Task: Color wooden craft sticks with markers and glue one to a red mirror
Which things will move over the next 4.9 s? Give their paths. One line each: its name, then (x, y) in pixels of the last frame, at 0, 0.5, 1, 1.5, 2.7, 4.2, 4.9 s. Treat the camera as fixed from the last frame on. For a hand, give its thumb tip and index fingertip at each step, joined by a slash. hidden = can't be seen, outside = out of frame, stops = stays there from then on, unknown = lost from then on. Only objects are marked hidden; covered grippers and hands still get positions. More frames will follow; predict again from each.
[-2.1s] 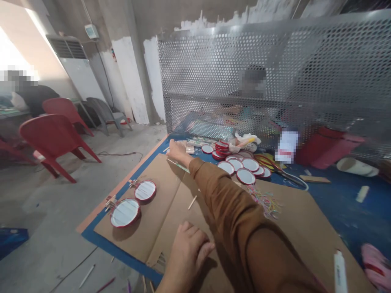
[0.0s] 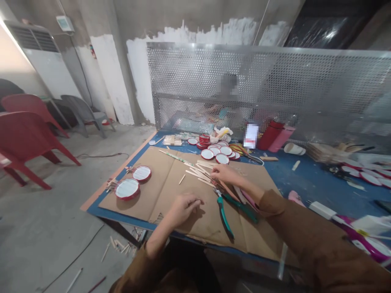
round red-rimmed mirror: (207, 154) (207, 154) (208, 153) (209, 151) (199, 209) (198, 212) (193, 216)
green-handled pliers: (227, 208) (227, 208) (227, 208) (227, 208) (227, 208) (276, 190) (261, 196)
short wooden craft stick: (182, 179) (184, 177) (188, 181) (192, 185) stops
slim pale green craft knife: (172, 156) (174, 156) (179, 152) stops
left hand: (200, 200)/(204, 206) (191, 196)/(188, 187) (194, 198)/(193, 189) (198, 198)/(191, 183) (196, 202)/(197, 208) (196, 203)/(197, 199) (196, 203)/(196, 203)
right hand: (213, 175)/(213, 178) (184, 163)/(186, 159) (193, 156)/(194, 152) (208, 158)/(208, 156) (200, 217)/(194, 216) (249, 174)/(247, 176) (236, 175)/(237, 178)

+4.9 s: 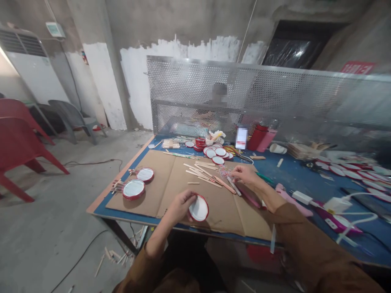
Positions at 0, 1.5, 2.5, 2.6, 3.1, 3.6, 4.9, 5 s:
round red-rimmed mirror: (198, 208) (202, 218) (202, 218) (203, 216) (205, 217) (203, 217) (200, 218) (199, 215)
left hand: (199, 197)/(199, 198) (204, 210)/(202, 210) (205, 209)/(201, 207) (206, 211)/(204, 206) (204, 210)/(202, 208) (203, 210)/(203, 207) (201, 208)/(195, 207) (201, 205)/(196, 205)
right hand: (231, 173)/(232, 175) (208, 192)/(210, 197) unknown

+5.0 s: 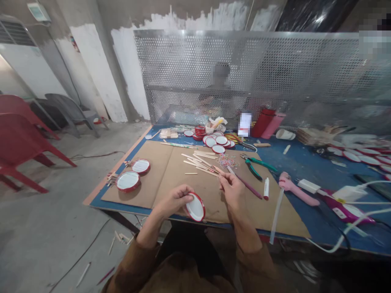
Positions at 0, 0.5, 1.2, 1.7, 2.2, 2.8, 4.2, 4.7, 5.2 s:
round red-rimmed mirror: (195, 207) (196, 205) (199, 208) (197, 200) (190, 195) (189, 193) (197, 203) (193, 205) (193, 206)
thin yellowish rubber band: hidden hidden (202, 190) (194, 201) (182, 202) (185, 207) hidden hidden hidden
left hand: (196, 197)/(192, 196) (198, 197)/(193, 195) (202, 201)/(195, 198) (195, 191)/(192, 192) (185, 187)/(183, 184) (181, 185)/(180, 181) (194, 188)/(196, 194) (196, 190)/(195, 192) (196, 191)/(191, 194)
right hand: (218, 175)/(216, 176) (196, 197)/(193, 198) (204, 189)/(205, 191) (197, 213)/(193, 216) (182, 213)/(177, 214) (190, 215)/(191, 213) (210, 178)/(210, 183) (197, 193)/(195, 197) (200, 188)/(203, 192)

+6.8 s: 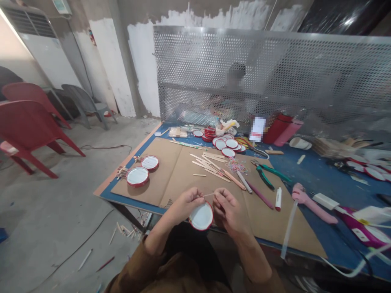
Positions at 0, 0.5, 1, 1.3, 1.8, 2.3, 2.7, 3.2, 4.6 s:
round red-rimmed mirror: (202, 216) (204, 210) (203, 207) (201, 205) (204, 212) (204, 215) (202, 212) (202, 211) (203, 215)
thin pink rubber band: (209, 195) (208, 209) (200, 212) (197, 213) hidden hidden hidden hidden hidden
left hand: (208, 200)/(204, 202) (201, 194)/(201, 196) (197, 193)/(198, 193) (196, 190)/(197, 192) (200, 191)/(203, 195) (205, 197)/(204, 201) (204, 196)/(205, 198) (205, 196)/(204, 200) (207, 199)/(209, 201)
right hand: (215, 191)/(217, 200) (214, 216)/(211, 226) (201, 224)/(198, 227) (203, 224)/(202, 231) (213, 209)/(211, 209) (212, 202)/(210, 211) (225, 175)/(220, 176) (226, 173)/(224, 176) (209, 199)/(208, 204)

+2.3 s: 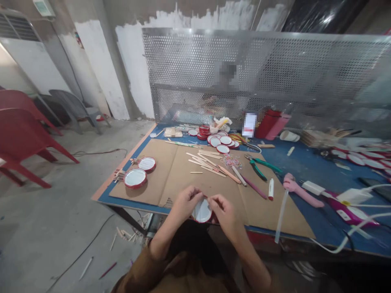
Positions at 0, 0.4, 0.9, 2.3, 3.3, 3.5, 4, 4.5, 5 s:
left hand: (202, 193)/(202, 197) (201, 192)/(202, 194) (202, 192)/(202, 195) (204, 194)/(207, 197) (203, 194)/(206, 198) (203, 194)/(205, 198) (197, 190)/(197, 194) stops
right hand: (209, 197)/(208, 206) (220, 171)/(216, 172) (221, 169)/(220, 171) (206, 194)/(206, 199) unknown

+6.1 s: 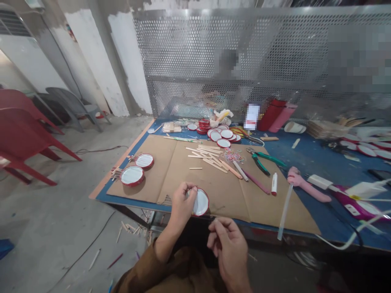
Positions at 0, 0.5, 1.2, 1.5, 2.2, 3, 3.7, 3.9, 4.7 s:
round red-rimmed mirror: (199, 202) (200, 204) (205, 203) (202, 206) (201, 207) (208, 195) (211, 196) (210, 196) (199, 203)
left hand: (196, 187)/(197, 189) (196, 186)/(198, 182) (200, 195)/(203, 190) (196, 193)/(200, 194) (193, 191)/(194, 195) (204, 210)/(202, 183) (204, 211)/(204, 183) (205, 206)/(203, 182) (200, 189)/(200, 191)
right hand: (213, 217)/(213, 222) (204, 200)/(204, 201) (210, 201)/(212, 202) (208, 202)/(210, 204) (206, 203)/(209, 204) (215, 192)/(218, 195) (218, 193)/(221, 196) (217, 194)/(219, 196) (222, 177)/(221, 184)

